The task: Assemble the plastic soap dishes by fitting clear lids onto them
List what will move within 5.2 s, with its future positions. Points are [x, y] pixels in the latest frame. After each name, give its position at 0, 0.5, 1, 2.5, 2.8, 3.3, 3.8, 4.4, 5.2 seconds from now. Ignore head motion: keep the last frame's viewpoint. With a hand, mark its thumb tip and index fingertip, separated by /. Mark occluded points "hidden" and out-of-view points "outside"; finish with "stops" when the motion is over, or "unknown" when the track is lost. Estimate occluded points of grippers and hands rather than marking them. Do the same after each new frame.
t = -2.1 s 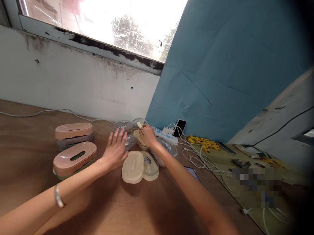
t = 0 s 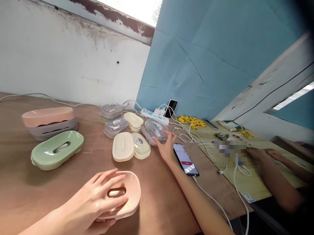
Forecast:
cream soap dish base: [119, 209] [123, 206] [126, 208] hidden hidden hidden hidden hidden hidden
pink slotted soap dish tray: [118, 194] [120, 192] [123, 193] [107, 177] [105, 177] [104, 177] [105, 186] [100, 181] [98, 181]
clear lid with round sticker: [156, 129] [155, 128] [157, 126] [107, 173] [106, 174] [105, 174] [106, 182] [102, 177] [100, 177]
left hand: [105, 212]/[128, 200] [109, 206]/[131, 200] [112, 206]/[134, 205] [97, 196]/[101, 148] [95, 196]/[105, 156] [92, 190]/[99, 154] [82, 208]/[101, 158] [84, 197]/[103, 159] [71, 196]/[97, 159]
right hand: [155, 137]/[162, 131] [156, 133]/[163, 131] [158, 133]/[164, 130] [120, 192]/[124, 174] [119, 191]/[121, 173] [116, 198]/[117, 172] [112, 217]/[119, 185] [110, 204]/[110, 172] [103, 207]/[103, 169]

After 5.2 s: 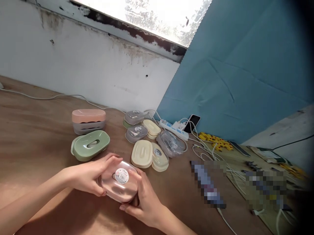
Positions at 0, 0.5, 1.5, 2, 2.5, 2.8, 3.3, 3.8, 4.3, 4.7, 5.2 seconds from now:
pink slotted soap dish tray: [119, 182] [122, 177] [143, 126] [140, 127] stops
clear lid with round sticker: [120, 178] [122, 173] [143, 123] [140, 124] stops
green slotted soap dish tray: [91, 145] [91, 145] [91, 145] [94, 141] [124, 167] [124, 174] [123, 171] [125, 174] [127, 188] [131, 201] [128, 176]
cream soap dish base: [142, 153] [142, 153] [142, 153] [143, 152] [126, 190] [126, 189] [124, 186] [126, 188] [127, 186] [132, 199] hidden
clear lid with round sticker: [159, 156] [159, 156] [159, 156] [159, 156] [159, 156] [159, 156] [159, 156] [159, 156] [156, 154] [154, 153] [128, 171]
left hand: [99, 189]/[122, 161] [111, 183]/[132, 158] [147, 124]/[143, 109] [105, 150]/[95, 128] [118, 178]/[132, 148] [115, 186]/[133, 158] [114, 183]/[128, 154] [115, 185]/[130, 158] [118, 208]/[133, 165] [114, 225]/[130, 171] [119, 194]/[124, 151]
right hand: [123, 209]/[128, 171] [126, 210]/[142, 164] [149, 182]/[150, 167] [145, 181]/[142, 162] [139, 197]/[139, 182] [150, 177]/[149, 164] [145, 177]/[145, 164] [143, 177]/[145, 164] [157, 165]/[159, 155] [157, 159]/[159, 150] [144, 190]/[141, 173]

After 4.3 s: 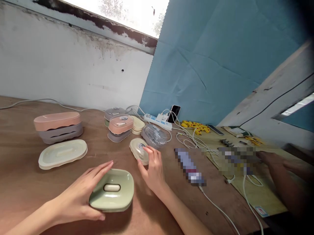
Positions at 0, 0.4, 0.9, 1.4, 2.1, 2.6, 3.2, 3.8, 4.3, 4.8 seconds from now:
green slotted soap dish tray: [112, 190] [117, 202] [110, 178] [109, 178] [107, 181] [107, 182] [111, 176] [123, 158] [127, 148] [127, 148]
cream soap dish base: [112, 188] [118, 200] hidden hidden hidden hidden hidden hidden hidden hidden
clear lid with round sticker: [140, 149] [139, 149] [111, 173] [110, 173] [108, 177] [107, 178] [112, 172] [123, 154] [126, 144] [127, 145]
cream soap dish base: [140, 153] [140, 153] [140, 153] [140, 153] [140, 153] [140, 153] [139, 152] [157, 171] [130, 195] [116, 195]
left hand: [101, 214]/[113, 165] [96, 234]/[113, 172] [99, 200]/[104, 153] [101, 193]/[105, 160] [102, 199]/[110, 160] [98, 198]/[108, 165] [97, 184]/[115, 160] [120, 165]/[121, 146] [126, 157]/[124, 135] [63, 161]/[60, 144]
right hand: [139, 160]/[141, 150] [141, 154]/[142, 145] [126, 189]/[122, 172] [129, 186]/[118, 172] [119, 194]/[116, 171] [117, 196]/[112, 175] [138, 163]/[138, 150] [164, 185]/[164, 166] [148, 228]/[140, 181] [134, 219]/[130, 175]

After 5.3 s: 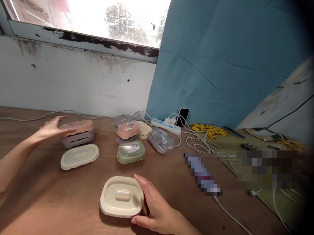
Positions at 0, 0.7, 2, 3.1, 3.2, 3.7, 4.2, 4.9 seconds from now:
cream soap dish base: [122, 196] [123, 196] [124, 212] [125, 192] [125, 191] [124, 206] [123, 212] [123, 214]
pink slotted soap dish tray: [76, 127] [109, 162] [124, 195] [125, 192] [124, 192] [124, 191] [123, 196] [123, 197]
left hand: [76, 124]/[65, 116] [101, 173]/[97, 142] [113, 211]/[124, 189] [111, 207]/[126, 173] [112, 208]/[126, 173] [109, 210]/[124, 173] [108, 220]/[124, 175] [106, 211]/[128, 181]
right hand: [135, 225]/[134, 178] [135, 222]/[138, 172] [133, 230]/[135, 175] [134, 224]/[136, 173] [133, 224]/[135, 173] [132, 222]/[134, 174] [133, 229]/[135, 175] [133, 229]/[131, 179]

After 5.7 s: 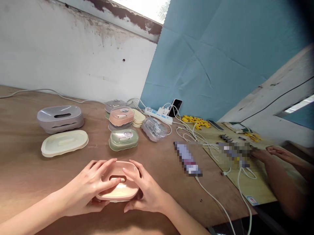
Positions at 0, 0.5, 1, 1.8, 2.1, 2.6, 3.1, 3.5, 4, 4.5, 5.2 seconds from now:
cream soap dish base: [117, 196] [118, 197] [118, 199] [118, 184] [118, 178] [116, 170] hidden hidden hidden hidden hidden
pink slotted soap dish tray: [117, 181] [118, 184] [118, 183] [117, 185] [118, 179] [116, 171] [117, 172] [116, 173] [112, 172] [112, 169] [124, 135]
clear lid with round sticker: hidden hidden hidden hidden hidden [155, 126] [117, 168] [116, 169] [112, 168] [113, 166] [124, 131]
left hand: [98, 195]/[121, 181] [107, 210]/[121, 167] [108, 204]/[123, 169] [110, 204]/[121, 168] [107, 191]/[119, 161] [101, 182]/[110, 153] [106, 187]/[111, 152] [103, 191]/[110, 153] [100, 186]/[108, 146] [104, 183]/[108, 149] [104, 170]/[108, 151]
right hand: [124, 215]/[123, 169] [127, 210]/[130, 163] [127, 211]/[129, 162] [124, 215]/[127, 163] [146, 155]/[154, 136] [153, 125]/[166, 117] [118, 194]/[118, 161] [117, 201]/[117, 163] [114, 196]/[113, 160] [115, 196]/[112, 158] [128, 145]/[130, 120]

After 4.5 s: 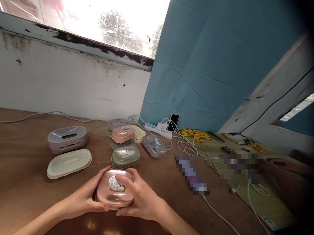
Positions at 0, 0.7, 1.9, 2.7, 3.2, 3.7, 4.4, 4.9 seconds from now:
pink slotted soap dish tray: [115, 190] [126, 153] stops
clear lid with round sticker: [116, 186] [126, 149] [128, 148] stops
cream soap dish base: [69, 164] [69, 164] [69, 164] [74, 164] [81, 169] [100, 200] stops
gray slotted soap dish tray: [67, 136] [67, 136] [67, 136] [67, 136] [67, 136] [70, 136] [76, 138] [82, 186]
left hand: [107, 206]/[111, 167] [107, 191]/[111, 170] [107, 188]/[114, 181] [70, 150]/[70, 142] [78, 163]/[82, 159] [78, 132]/[71, 120] [75, 141]/[81, 122] [79, 197]/[93, 162]
right hand: [118, 222]/[115, 177] [130, 163]/[131, 137] [157, 153]/[166, 144] [159, 152]/[166, 143] unknown

